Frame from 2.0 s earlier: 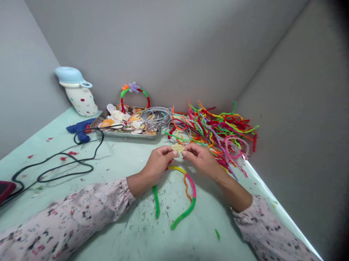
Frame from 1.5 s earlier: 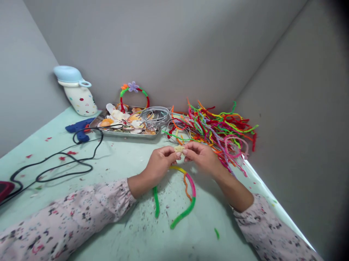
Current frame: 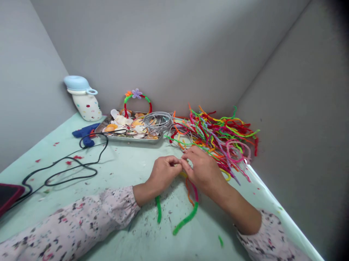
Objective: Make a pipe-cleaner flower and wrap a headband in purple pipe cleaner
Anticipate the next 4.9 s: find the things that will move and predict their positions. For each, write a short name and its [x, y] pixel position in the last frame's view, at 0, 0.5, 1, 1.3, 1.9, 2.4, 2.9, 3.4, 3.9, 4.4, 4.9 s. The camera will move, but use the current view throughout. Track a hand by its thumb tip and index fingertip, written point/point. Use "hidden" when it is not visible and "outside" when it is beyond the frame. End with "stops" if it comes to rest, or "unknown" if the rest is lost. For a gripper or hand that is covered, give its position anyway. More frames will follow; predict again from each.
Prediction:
pale yellow pipe-cleaner flower: [181, 162] hidden hidden hidden [182, 155] [180, 152] [182, 154] [187, 150] [190, 150] [193, 148] [182, 154]
green, pink and yellow wrapped headband: [196, 194] [196, 194] [196, 194] [196, 194] [196, 194] [196, 194] [196, 194] [196, 194] [198, 192] [201, 179] [199, 184]
left hand: [181, 166]/[183, 170] [181, 165]/[181, 171] [181, 164]/[182, 170] [181, 161]/[182, 167] [182, 157]/[180, 163] [180, 155]/[178, 162] [182, 159]/[181, 164] [179, 158]/[177, 160] [174, 168]/[174, 170] [181, 155]/[180, 154] [181, 154]/[180, 158]
right hand: [183, 160]/[182, 161] [183, 160]/[181, 161] [183, 159]/[181, 160] [183, 157]/[180, 155] [186, 149]/[182, 153] [182, 155]/[180, 152] [185, 154]/[182, 155] [187, 153]/[187, 158] [190, 152]/[190, 155] [193, 150]/[189, 151] [183, 157]/[182, 161]

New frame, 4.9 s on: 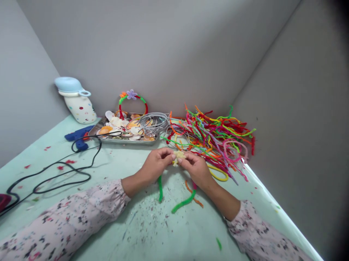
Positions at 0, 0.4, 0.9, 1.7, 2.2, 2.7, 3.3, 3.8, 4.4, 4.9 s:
right hand: [179, 159]/[178, 162] [181, 158]/[182, 162] [181, 158]/[183, 163] [180, 159]/[180, 163] [178, 164]/[180, 169] [176, 163]/[178, 169] [175, 165]/[175, 168] [176, 162]/[174, 164] [178, 160]/[176, 162] [178, 159]/[177, 163]

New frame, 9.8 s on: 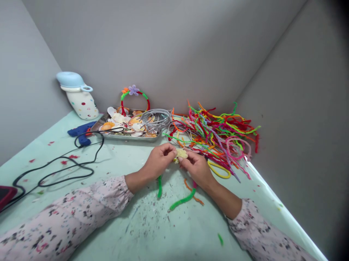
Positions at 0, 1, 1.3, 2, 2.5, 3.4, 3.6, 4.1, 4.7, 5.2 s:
left hand: [178, 152]/[176, 156] [178, 150]/[178, 155] [178, 152]/[177, 156] [178, 153]/[177, 157] [182, 155]/[180, 153] [180, 155]/[179, 157] [179, 155]/[179, 157] [178, 155]/[177, 159] [178, 158]/[180, 161] [178, 159]/[177, 164]
right hand: [180, 157]/[182, 164] [181, 157]/[182, 163] [181, 155]/[182, 162] [181, 157]/[182, 164] [184, 152]/[182, 158] [181, 156]/[180, 159] [183, 157]/[181, 159] [183, 157]/[181, 159] [182, 157]/[181, 152] [181, 157]/[181, 157]

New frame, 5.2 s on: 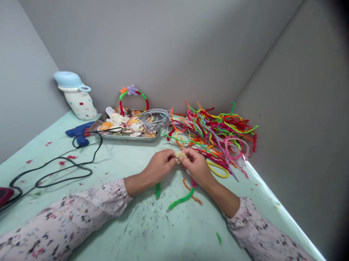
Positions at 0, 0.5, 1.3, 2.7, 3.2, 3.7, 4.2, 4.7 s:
pale yellow pipe-cleaner flower: [181, 156] [180, 155] [181, 154] [178, 152] [177, 148] [177, 150] stops
left hand: [176, 159]/[176, 163] [177, 158]/[176, 164] [179, 158]/[180, 161] [178, 155]/[175, 161] [176, 151]/[174, 157] [177, 152]/[174, 159] [179, 154]/[175, 159] [180, 155]/[175, 160]

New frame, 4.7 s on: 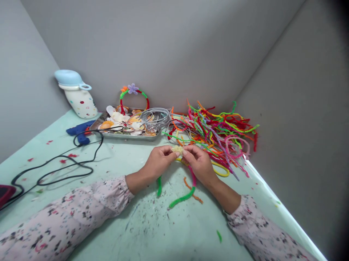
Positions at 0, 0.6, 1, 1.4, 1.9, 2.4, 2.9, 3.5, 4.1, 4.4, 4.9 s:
pale yellow pipe-cleaner flower: [178, 151] [179, 154] [178, 150] [177, 150] [179, 153] [179, 156] [180, 151] [181, 152] [179, 153] [181, 150] [185, 147]
left hand: [180, 153]/[176, 159] [181, 157]/[178, 161] [180, 153]/[174, 159] [180, 152]/[174, 158] [182, 157]/[179, 162] [182, 159]/[178, 165] [180, 155]/[178, 157] [178, 157]/[177, 158] [177, 156]/[176, 158] [174, 154]/[174, 154] [169, 159]/[170, 160]
right hand: [184, 151]/[182, 152] [184, 151]/[183, 155] [182, 153]/[182, 157] [184, 152]/[182, 155] [182, 153]/[179, 150] [182, 153]/[179, 155] [184, 150]/[182, 153] [181, 152]/[182, 158] [179, 154]/[180, 161] [182, 151]/[184, 158] [184, 150]/[186, 156]

